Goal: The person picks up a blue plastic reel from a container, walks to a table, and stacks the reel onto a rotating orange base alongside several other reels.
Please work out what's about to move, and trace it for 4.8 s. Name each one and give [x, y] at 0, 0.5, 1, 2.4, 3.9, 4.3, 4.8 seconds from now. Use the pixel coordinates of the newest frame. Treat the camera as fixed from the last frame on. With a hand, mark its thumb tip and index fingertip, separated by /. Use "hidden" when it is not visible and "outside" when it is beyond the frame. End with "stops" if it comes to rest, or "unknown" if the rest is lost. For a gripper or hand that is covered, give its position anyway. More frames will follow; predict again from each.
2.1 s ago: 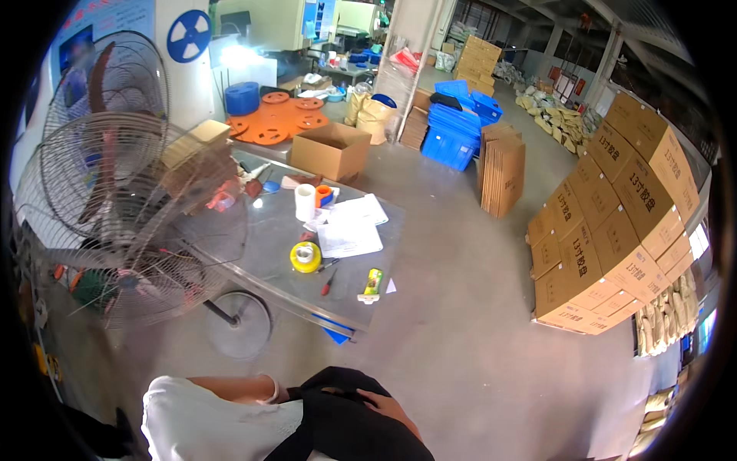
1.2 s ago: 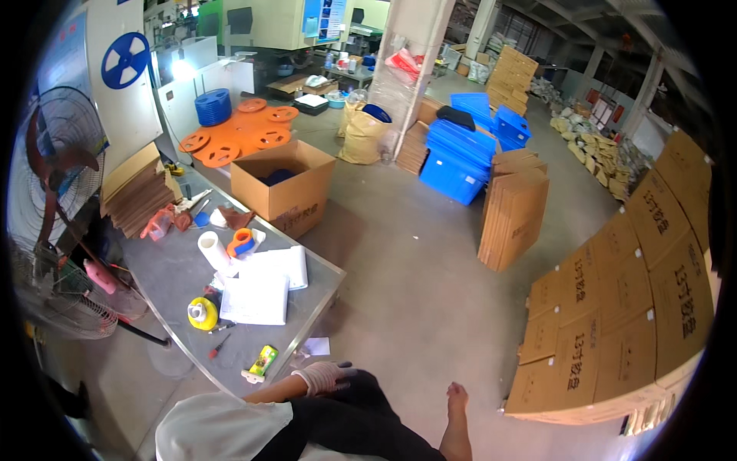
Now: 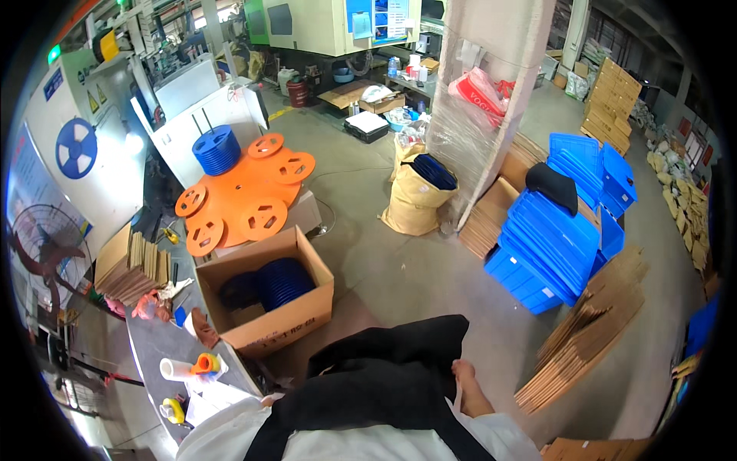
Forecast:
left hand: [296, 392]/[297, 387] [316, 324]/[314, 322] [335, 171]/[333, 175] [383, 87]/[381, 89] [403, 94]/[402, 96] [409, 103]/[409, 106] [411, 108]/[410, 110]
right hand: [460, 362]/[458, 367] [415, 249]/[416, 250] [434, 216]/[432, 217] [432, 104]/[433, 106] [417, 101]/[417, 103] [421, 97]/[423, 97] [415, 95]/[416, 95]

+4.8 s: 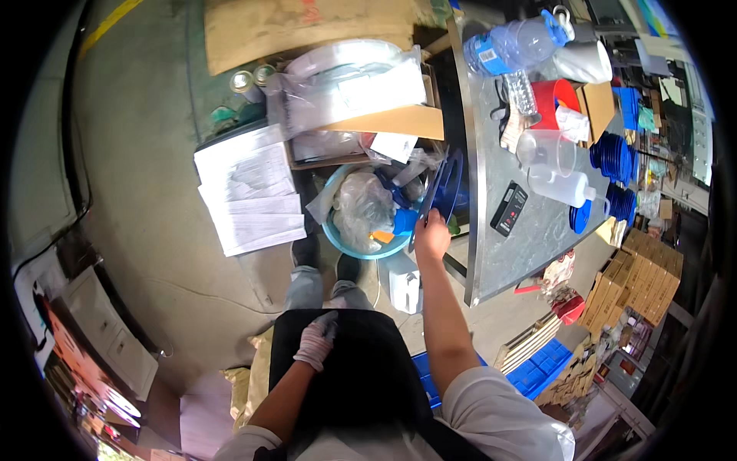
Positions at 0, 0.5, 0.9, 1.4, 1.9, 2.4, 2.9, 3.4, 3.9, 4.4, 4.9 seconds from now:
blue plastic reel: [440, 196] [311, 278] [140, 370] [160, 424] [189, 455] outside outside outside [167, 458] [153, 450] [130, 440]
left hand: [334, 326]/[334, 315] [270, 388]/[267, 381] [297, 418]/[296, 411] [262, 440]/[264, 434] [258, 415]/[264, 408] [233, 428]/[236, 420] [265, 457]/[265, 452] outside/[246, 459] outside outside [165, 459]/[165, 457]
right hand: [426, 218]/[431, 216] [355, 300]/[369, 306] [155, 369]/[155, 363] [147, 414]/[145, 412] [175, 449]/[172, 448] outside outside outside [166, 458]/[165, 455] [152, 449]/[152, 449] [129, 440]/[128, 439]

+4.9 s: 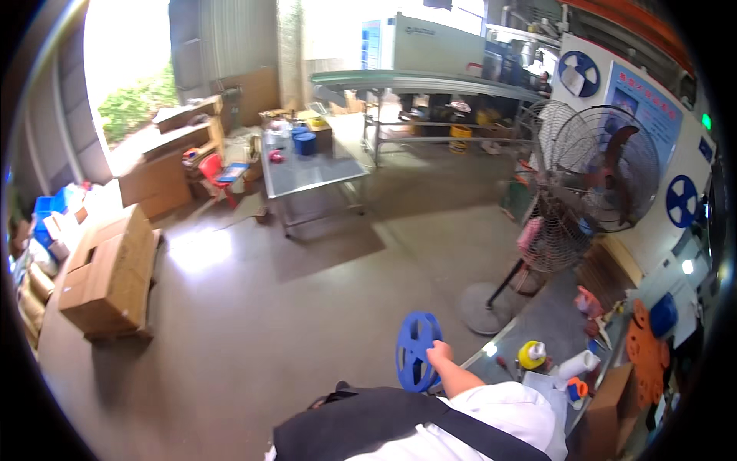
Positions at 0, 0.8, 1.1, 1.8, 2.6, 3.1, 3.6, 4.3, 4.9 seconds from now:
blue plastic reel: [418, 352] [433, 199] [449, 133] [442, 116] [423, 198] [400, 293] outside hidden hidden
left hand: [281, 418]/[282, 416] [272, 301]/[271, 304] [278, 273]/[278, 277] [268, 264]/[267, 269] [307, 234]/[309, 237] [296, 268]/[298, 270] [339, 322]/[342, 324] [462, 448]/[464, 447] outside
right hand: [427, 351]/[428, 350] [439, 206]/[442, 211] [438, 147]/[440, 147] [429, 131]/[430, 131] [409, 210]/[410, 212] [358, 329]/[361, 323] outside unknown

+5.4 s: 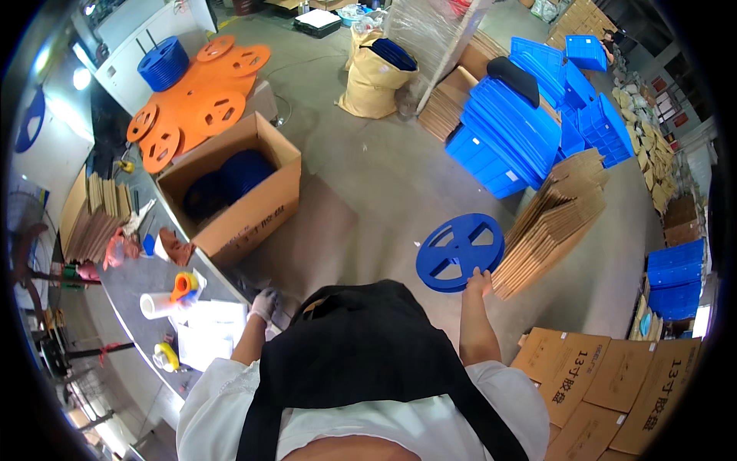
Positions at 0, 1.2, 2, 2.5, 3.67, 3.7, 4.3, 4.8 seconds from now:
blue plastic reel: [459, 252] [430, 98] [397, 88] [397, 88] hidden hidden hidden hidden
left hand: [281, 298]/[281, 291] [303, 128]/[303, 130] [373, 129]/[369, 128] [374, 124]/[370, 122] [355, 146]/[355, 155] [356, 148]/[356, 156] [286, 156]/[293, 150] [330, 136]/[332, 142]
right hand: [481, 270]/[480, 273] [438, 97]/[441, 98] [426, 85]/[423, 86] [426, 111]/[424, 104] [401, 59]/[391, 58] [397, 59]/[387, 57] [325, 56]/[324, 54] [236, 53]/[231, 53]

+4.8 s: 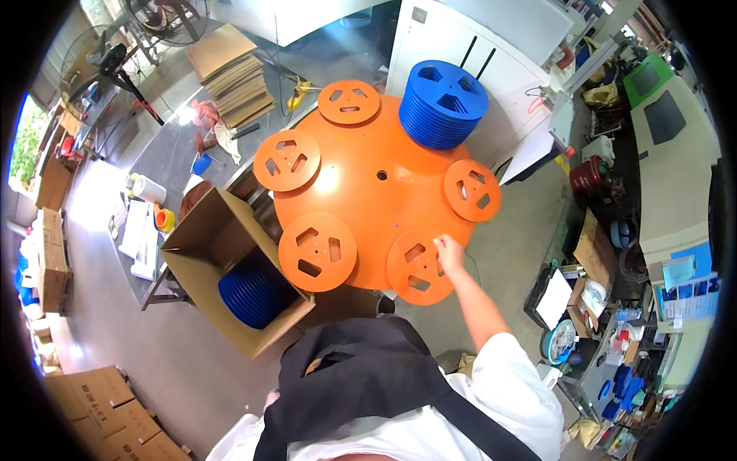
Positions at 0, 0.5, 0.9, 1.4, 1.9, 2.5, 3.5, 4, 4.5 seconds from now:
stack of blue plastic reels: [443, 103] [443, 103] [441, 100] [446, 107] [393, 175] [373, 316] [291, 312] [279, 294] [276, 291]
left hand: [283, 386]/[284, 383] [301, 360]/[303, 353] [291, 361]/[296, 361] [304, 358]/[306, 357] [304, 357]/[302, 354] [254, 344]/[247, 336] [302, 330]/[299, 288] [304, 295]/[302, 248] [306, 332]/[307, 289]
right hand: [434, 248]/[438, 235] [440, 146]/[455, 123] [442, 140]/[444, 128] [428, 146]/[435, 138] [439, 172]/[431, 172] [477, 340]/[464, 342] [364, 379]/[355, 364] [363, 364]/[342, 348] [344, 347]/[341, 338]

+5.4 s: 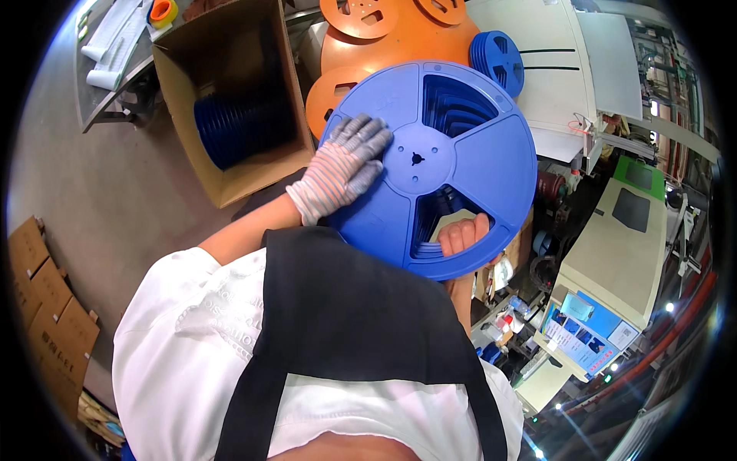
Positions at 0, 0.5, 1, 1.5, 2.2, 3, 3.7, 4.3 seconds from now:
stack of blue plastic reels: [424, 169] [422, 170] [427, 180] [425, 177] [420, 175] [419, 154] [418, 164] [409, 165]
blue plastic reel: hidden hidden hidden hidden hidden [410, 139] [245, 103] [243, 100]
left hand: [369, 171]/[384, 136] [396, 184]/[407, 168] [411, 170]/[426, 138] [454, 184]/[479, 148] [440, 189]/[463, 161] [388, 164]/[369, 117] [210, 127]/[275, 112] [215, 114]/[274, 101]
right hand: [501, 259]/[480, 248] [496, 260]/[478, 249] [494, 269]/[477, 255] [492, 266]/[474, 249] [490, 260]/[472, 245] [493, 214]/[474, 199] [475, 198]/[455, 186] [476, 199]/[457, 188]

